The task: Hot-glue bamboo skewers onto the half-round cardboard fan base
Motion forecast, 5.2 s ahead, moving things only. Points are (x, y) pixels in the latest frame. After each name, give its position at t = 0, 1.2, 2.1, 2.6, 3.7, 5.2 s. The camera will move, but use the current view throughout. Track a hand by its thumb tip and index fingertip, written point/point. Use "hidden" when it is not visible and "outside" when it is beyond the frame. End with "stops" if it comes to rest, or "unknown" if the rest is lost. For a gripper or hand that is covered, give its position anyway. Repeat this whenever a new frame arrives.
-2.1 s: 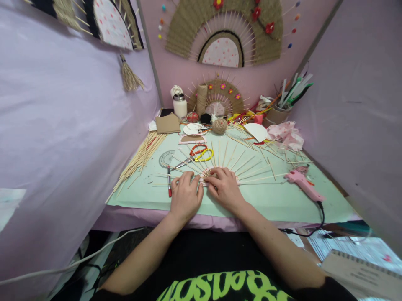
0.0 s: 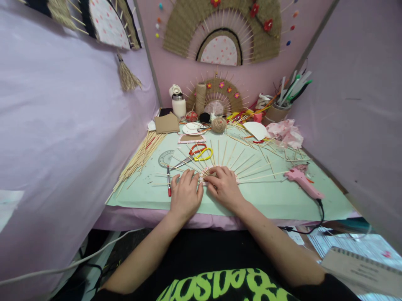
left hand: (200, 182)/(201, 174) (201, 182)/(200, 174) (201, 182)/(201, 174) (201, 182)/(201, 174) (201, 182)/(201, 172) (190, 153)/(192, 156)

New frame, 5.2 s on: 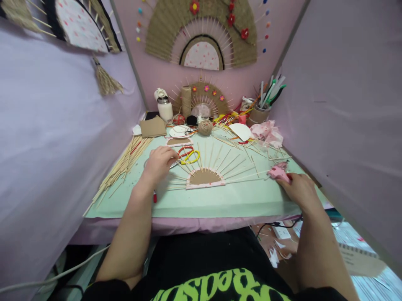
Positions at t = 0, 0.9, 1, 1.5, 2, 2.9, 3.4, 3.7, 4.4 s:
pink hot glue gun: (282, 176) (213, 177) (209, 177) (205, 179) (205, 180) (207, 180) (209, 180) (245, 172) (289, 173)
thin bamboo skewer: (178, 158) (148, 155) (151, 155) (156, 155) (156, 155) (157, 156) (158, 156) (167, 159) (178, 164)
left hand: (175, 157)/(178, 161) (146, 156)/(148, 155) (147, 156)/(150, 156) (153, 156)/(156, 156) (153, 156)/(157, 157) (155, 156)/(158, 157) (156, 157)/(158, 157) (165, 160)/(168, 161) (177, 168)/(176, 173)
right hand: (277, 177)/(284, 178) (216, 179)/(213, 187) (211, 179)/(209, 188) (207, 180)/(207, 190) (207, 179)/(207, 189) (210, 181)/(211, 190) (213, 181)/(214, 192) (247, 176)/(244, 180) (284, 174)/(291, 173)

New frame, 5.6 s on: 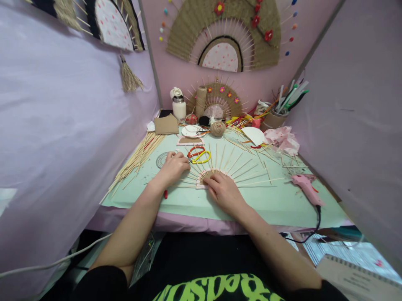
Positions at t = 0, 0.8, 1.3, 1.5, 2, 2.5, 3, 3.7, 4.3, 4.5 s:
left hand: (189, 167)/(187, 173) (188, 168)/(187, 174) (189, 172)/(197, 171) (196, 178)/(201, 172) (198, 177)/(200, 173) (198, 177)/(199, 176) stops

